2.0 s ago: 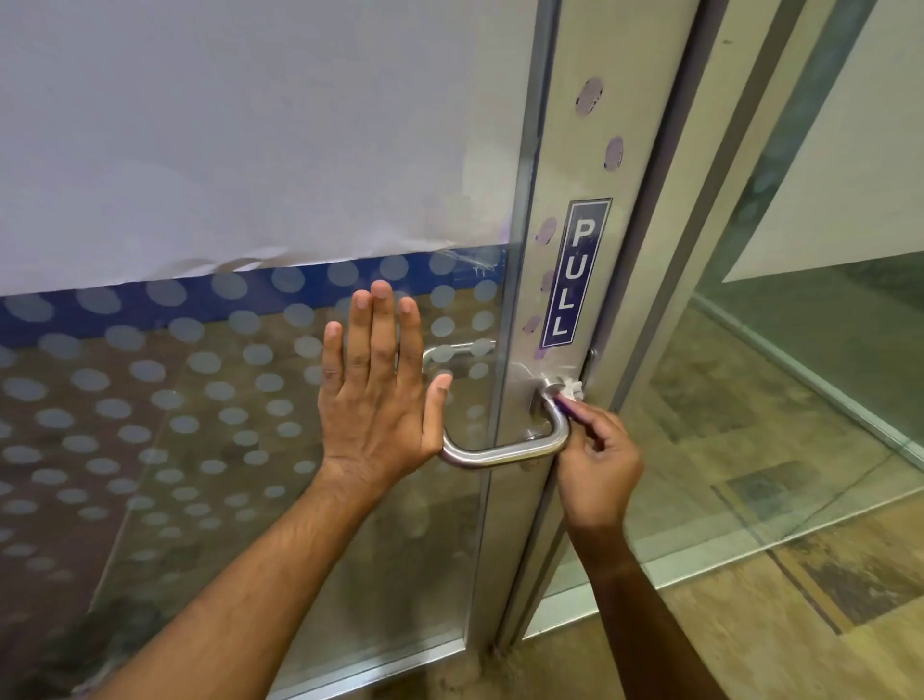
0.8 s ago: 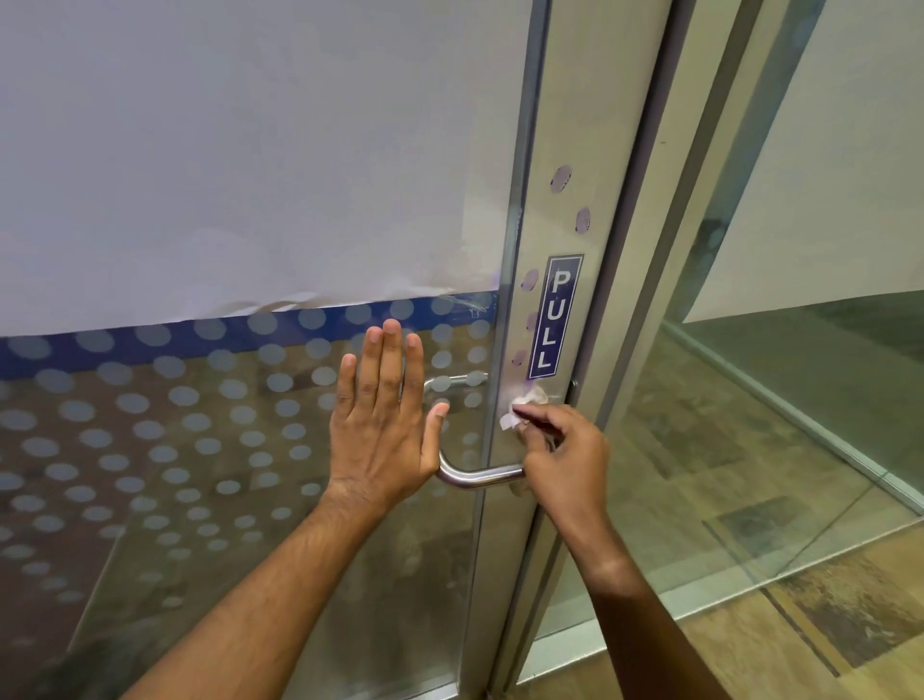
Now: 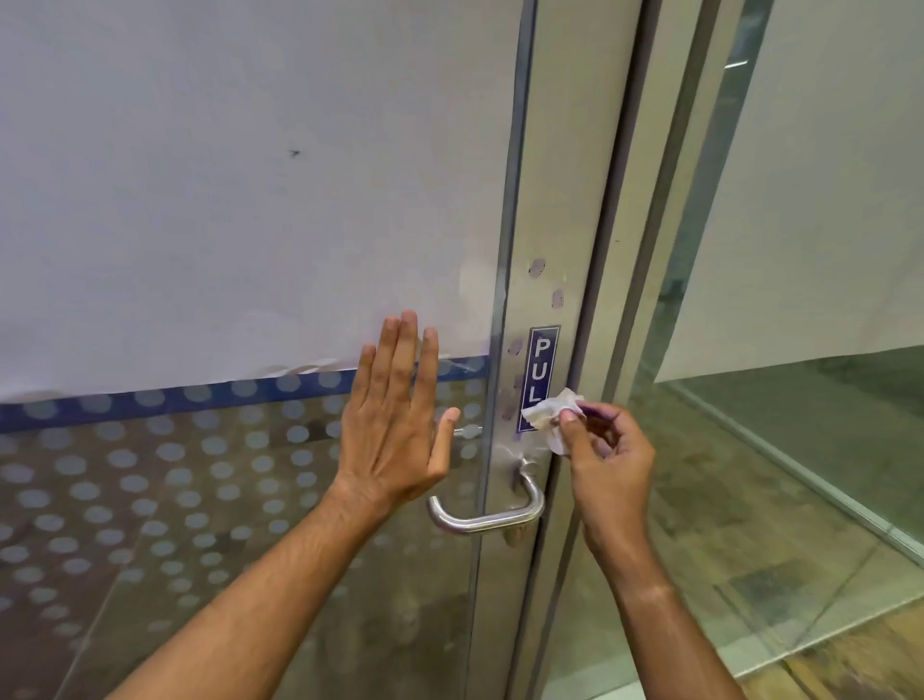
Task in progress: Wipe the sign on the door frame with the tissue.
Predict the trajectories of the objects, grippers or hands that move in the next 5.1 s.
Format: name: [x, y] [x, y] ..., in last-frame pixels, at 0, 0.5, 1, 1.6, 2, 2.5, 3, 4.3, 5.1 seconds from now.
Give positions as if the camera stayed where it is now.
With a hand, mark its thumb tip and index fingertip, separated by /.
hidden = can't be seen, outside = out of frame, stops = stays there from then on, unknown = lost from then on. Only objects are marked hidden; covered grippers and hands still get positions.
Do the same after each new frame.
crumpled white tissue: [553, 416] [575, 290] [542, 260] [531, 262] [528, 285] [528, 313] [532, 287] [536, 326] [522, 368]
left hand: [447, 402]/[416, 318] [451, 332]/[412, 238] [453, 309]/[413, 220] stops
right hand: [564, 413]/[575, 404] [582, 310]/[585, 274] [553, 277]/[549, 250] [547, 285]/[538, 251] [557, 304]/[541, 268] [538, 333]/[541, 294] [484, 337]/[541, 275] [474, 386]/[527, 325] [474, 434]/[509, 367]

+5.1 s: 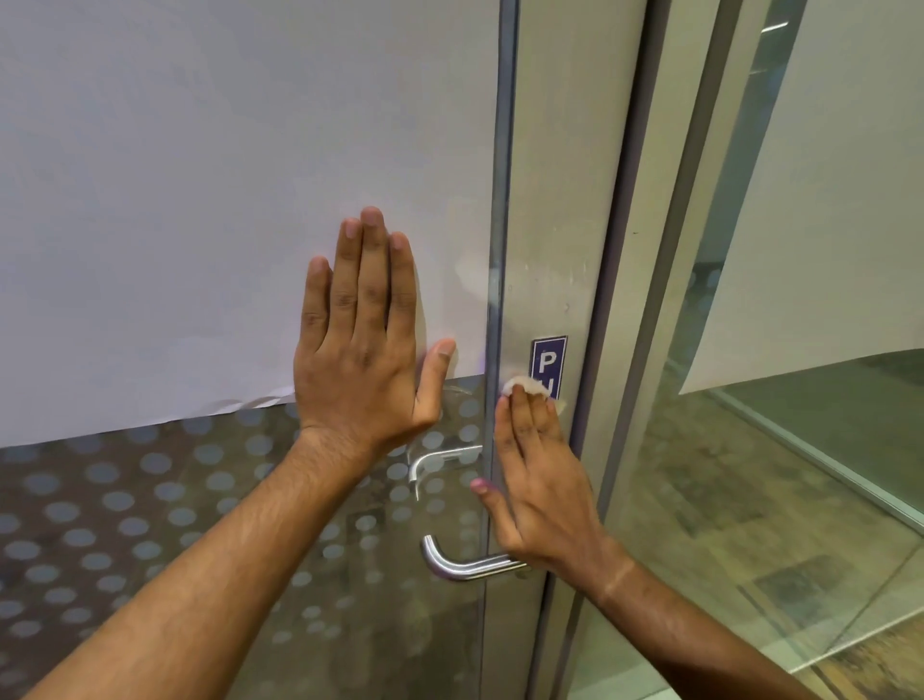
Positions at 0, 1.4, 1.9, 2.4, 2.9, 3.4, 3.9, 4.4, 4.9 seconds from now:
crumpled white tissue: [525, 387] [528, 410] [544, 429] [523, 422] [523, 421] [527, 425] [523, 445] [537, 449] [539, 452]
right hand: [472, 465]/[509, 386] [541, 478]/[512, 416] [559, 464]/[548, 419] [520, 480]/[514, 423] [465, 492]/[511, 414] [444, 492]/[515, 419] [437, 488]/[526, 432] [434, 446]/[536, 424] [438, 439]/[533, 426]

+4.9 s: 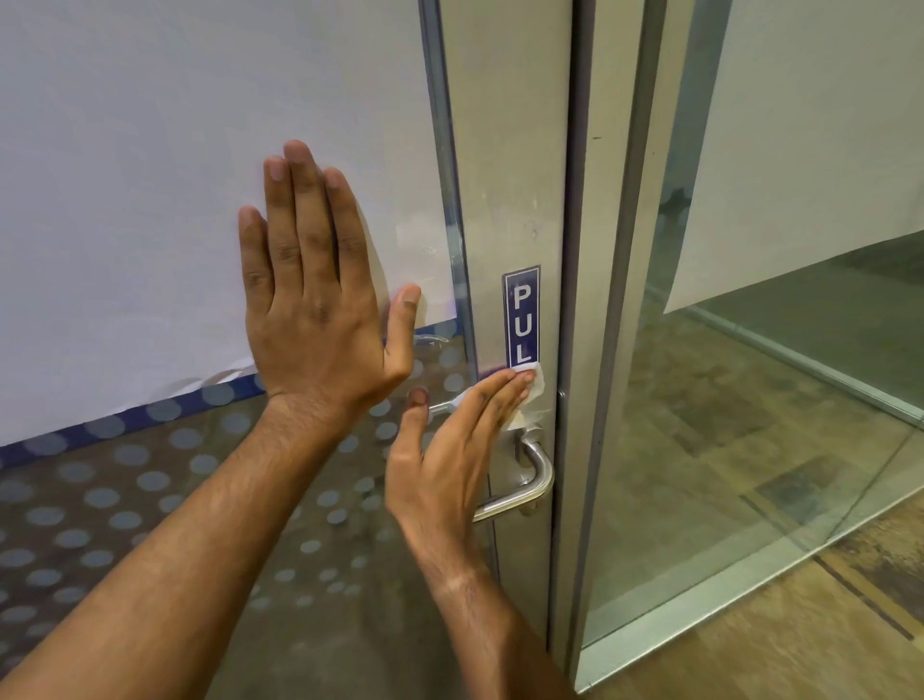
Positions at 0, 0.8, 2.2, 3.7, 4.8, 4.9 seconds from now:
crumpled white tissue: [524, 390] [536, 343] [532, 379] [509, 366] [484, 388] [483, 371]
right hand: [419, 391]/[515, 366] [439, 353]/[521, 326] [446, 377]/[524, 357] [528, 413]/[493, 373] [525, 429]/[482, 391] [520, 421]/[480, 376]

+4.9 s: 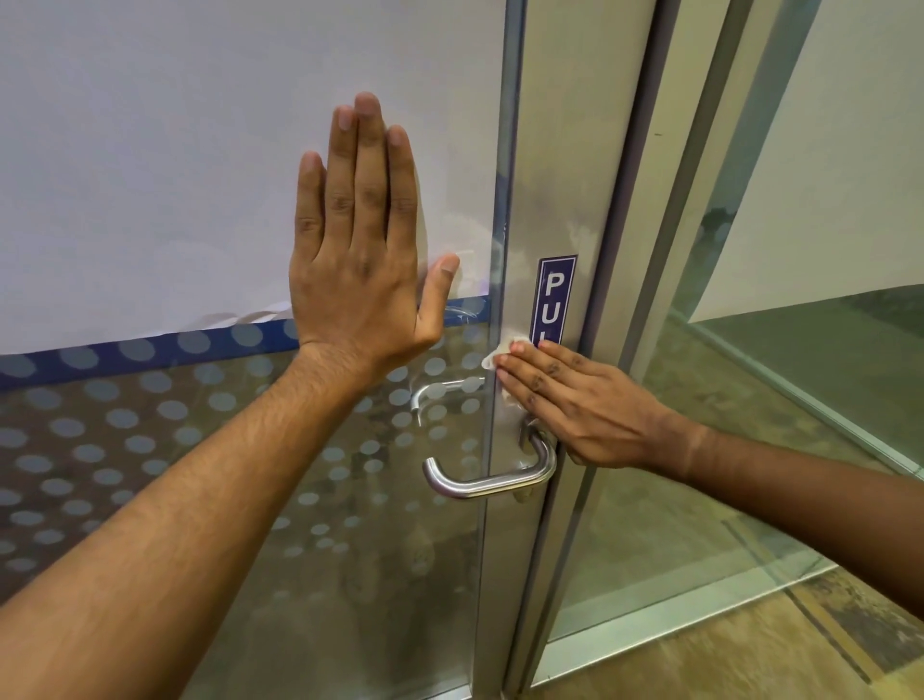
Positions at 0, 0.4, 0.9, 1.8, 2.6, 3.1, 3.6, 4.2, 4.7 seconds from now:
crumpled white tissue: [504, 352] [505, 347] [505, 343] [518, 256] [585, 190] [546, 176] [539, 286] [529, 369] [474, 363]
left hand: [447, 238]/[375, 115] [448, 235]/[373, 113] [448, 233]/[373, 111] [448, 238]/[379, 112] [446, 239]/[381, 115] [446, 237]/[381, 114] [447, 240]/[379, 113] [431, 310]/[379, 189] [397, 429]/[339, 324]
right hand: [533, 406]/[501, 357] [542, 391]/[506, 352] [538, 396]/[503, 354] [517, 307]/[520, 232] [519, 257]/[593, 190] [513, 256]/[547, 187] [545, 358]/[526, 293] [534, 439]/[517, 374] [486, 413]/[466, 368]

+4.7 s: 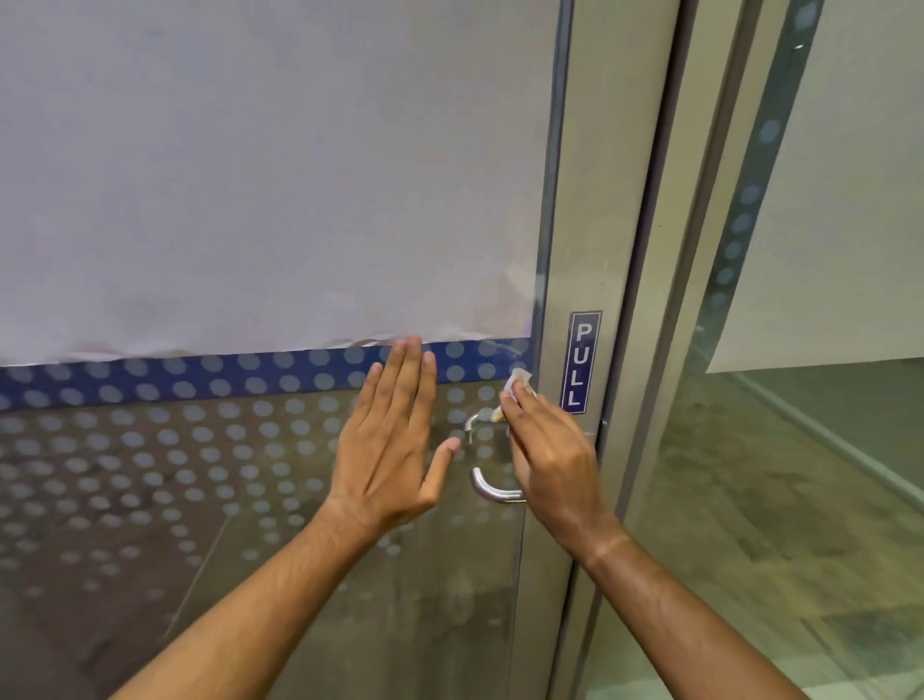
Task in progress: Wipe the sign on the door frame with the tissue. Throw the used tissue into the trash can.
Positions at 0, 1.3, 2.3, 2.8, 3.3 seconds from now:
crumpled white tissue: [515, 387] outside outside outside hidden
left hand: [453, 430]/[421, 348] outside outside outside outside
right hand: [523, 430]/[509, 391] outside outside outside outside

